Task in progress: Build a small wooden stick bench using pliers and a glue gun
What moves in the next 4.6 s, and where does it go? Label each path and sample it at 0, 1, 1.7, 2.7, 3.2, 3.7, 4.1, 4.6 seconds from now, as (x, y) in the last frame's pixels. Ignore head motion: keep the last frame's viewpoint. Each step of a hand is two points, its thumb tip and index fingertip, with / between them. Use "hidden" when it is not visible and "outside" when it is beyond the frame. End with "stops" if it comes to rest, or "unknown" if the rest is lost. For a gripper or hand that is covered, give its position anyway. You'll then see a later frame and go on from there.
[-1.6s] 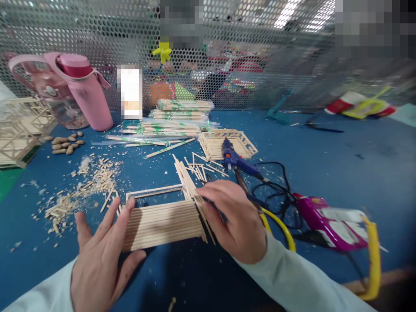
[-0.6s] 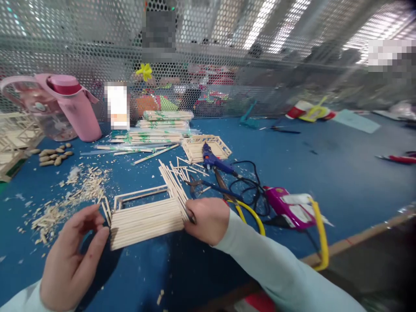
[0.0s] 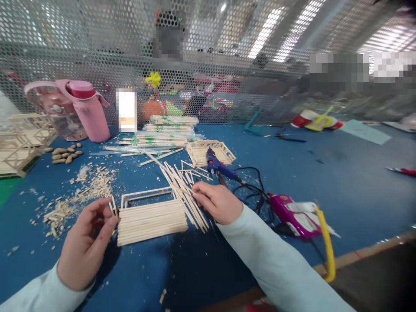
thin wooden stick: hidden (173, 231) (194, 190) (155, 199) (154, 201) (154, 202) (154, 201) (160, 195)
left hand: (115, 217)/(112, 200) (167, 196)/(158, 169) (113, 185)/(110, 181) (121, 200)/(121, 194) (124, 202)/(121, 195) (124, 203)/(121, 195) (138, 192)/(137, 185) (180, 196)/(175, 203)
right hand: (195, 192)/(192, 198) (175, 214)/(182, 210) (193, 192)/(193, 193) (184, 191)/(184, 194) (184, 194)/(182, 198) stops

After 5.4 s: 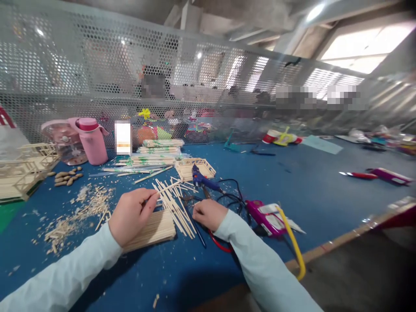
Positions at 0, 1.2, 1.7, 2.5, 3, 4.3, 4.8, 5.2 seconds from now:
blue-handled cutting pliers: (196, 208) (174, 152) (208, 158) (169, 196) (167, 194) hidden hidden hidden
thin wooden stick: (160, 192) (164, 191) (151, 176) (158, 186) (155, 189) hidden (143, 212) (142, 212)
left hand: (158, 196)/(162, 200) (156, 195)/(160, 208) (151, 185)/(155, 196) (156, 191)/(162, 200) (157, 189)/(159, 203) (147, 209)/(158, 191) (118, 205)/(116, 206) (121, 209)/(119, 210)
right hand: (194, 215)/(197, 222) (191, 179)/(180, 173) (199, 208)/(180, 166) (176, 212)/(167, 187) (175, 206)/(171, 183) (168, 205)/(162, 208) stops

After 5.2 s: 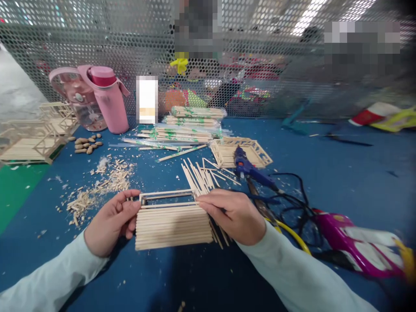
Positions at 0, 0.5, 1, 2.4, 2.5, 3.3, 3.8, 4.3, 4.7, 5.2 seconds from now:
blue glue gun: (246, 167) (246, 167) (246, 167) (246, 167) (246, 167) (248, 166) (260, 158) (253, 195) (250, 195) (251, 190)
thin wooden stick: (169, 205) (170, 206) (169, 207) hidden hidden (185, 194) (130, 209) stops
left hand: (143, 199)/(141, 194) (145, 201)/(141, 195) (145, 204)/(141, 196) (189, 238)/(191, 210) (188, 238)/(190, 210) (175, 194)/(181, 187) (146, 220)/(133, 225) (145, 225)/(131, 233) stops
right hand: (204, 201)/(195, 205) (205, 202)/(197, 206) (204, 203)/(195, 207) (216, 214)/(195, 206) (211, 217)/(189, 208) (251, 173)/(249, 164) (256, 165)/(255, 157) (267, 205)/(257, 213) (262, 202)/(265, 213) (262, 196)/(264, 208)

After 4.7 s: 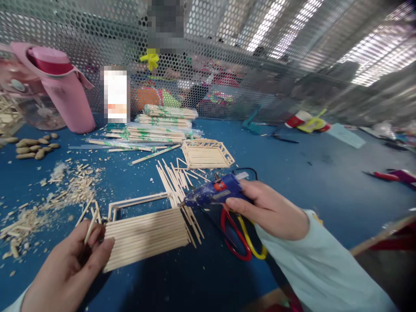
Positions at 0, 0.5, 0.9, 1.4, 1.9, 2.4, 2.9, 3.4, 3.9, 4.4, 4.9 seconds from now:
wooden stick bench: (145, 234) (145, 234) (145, 234) (145, 234) (145, 234) (145, 234) (145, 234) (145, 234) (148, 229) (162, 227) (160, 225)
blue glue gun: (215, 192) (216, 187) (168, 194) (145, 196) (178, 186) (213, 159) (210, 167) stops
thin wooden stick: (91, 227) (92, 225) (96, 224) (96, 223) (101, 230) (134, 215) (167, 215) (142, 212) (144, 210) (160, 209) hidden
left hand: (111, 237)/(91, 252) (110, 236)/(91, 255) (111, 233)/(93, 251) (110, 233)/(89, 252) (111, 235)/(97, 247) (112, 232)/(133, 214) (150, 230)/(165, 222) (83, 207)/(89, 199) (90, 228)/(114, 221) (148, 259)/(149, 215) (154, 243)/(161, 218)
right hand: (224, 199)/(227, 207) (224, 193)/(227, 203) (173, 200)/(170, 206) (150, 201)/(143, 202) (182, 190)/(175, 188) (219, 167)/(214, 156) (182, 223)/(178, 223) (176, 205)/(172, 208) (178, 203)/(169, 205) (180, 242)/(181, 199) (168, 247)/(167, 204)

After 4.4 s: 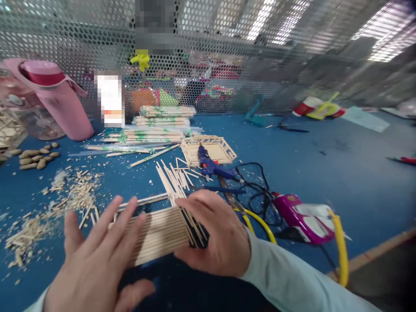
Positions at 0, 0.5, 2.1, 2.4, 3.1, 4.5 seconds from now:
wooden stick bench: (159, 231) (158, 229) (136, 233) stops
thin wooden stick: (156, 212) hidden (133, 214) stops
thin wooden stick: hidden hidden hidden hidden (208, 155) (139, 203)
left hand: (146, 265)/(145, 220) (151, 248)/(158, 221) unknown
right hand: (176, 247)/(177, 201) (165, 252)/(164, 207) (197, 215)/(196, 211) (179, 235)/(191, 228) (200, 187)/(201, 193) (191, 195)/(185, 197)

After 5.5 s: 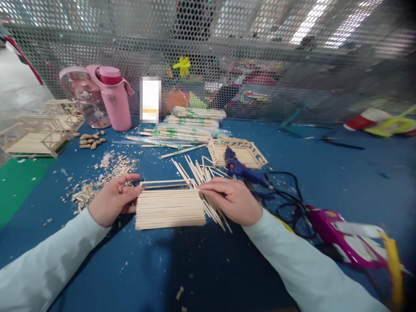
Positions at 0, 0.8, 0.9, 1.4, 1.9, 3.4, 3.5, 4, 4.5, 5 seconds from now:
blue-handled cutting pliers: hidden hidden hidden hidden hidden (267, 178) (254, 161) (201, 171) (199, 178) (196, 178)
thin wooden stick: (173, 191) (174, 192) (174, 192) (197, 192) (204, 193) (244, 241) (232, 221) (176, 148) (188, 157) (189, 163)
left hand: (148, 189)/(141, 178) (151, 193)/(142, 175) (151, 193)/(141, 177) (192, 198)/(193, 192) (202, 195)/(195, 202) (221, 239)/(230, 261) (219, 228)/(228, 247) (175, 160)/(177, 164) (181, 171)/(185, 177) (184, 177)/(184, 194)
right hand: (203, 189)/(195, 191) (203, 190)/(197, 194) (202, 190)/(197, 194) (205, 191)/(200, 191) (207, 198)/(201, 193) (230, 267)/(192, 186) (244, 262)/(189, 177) (222, 190)/(200, 160) (207, 194)/(194, 164) (203, 197)/(192, 171)

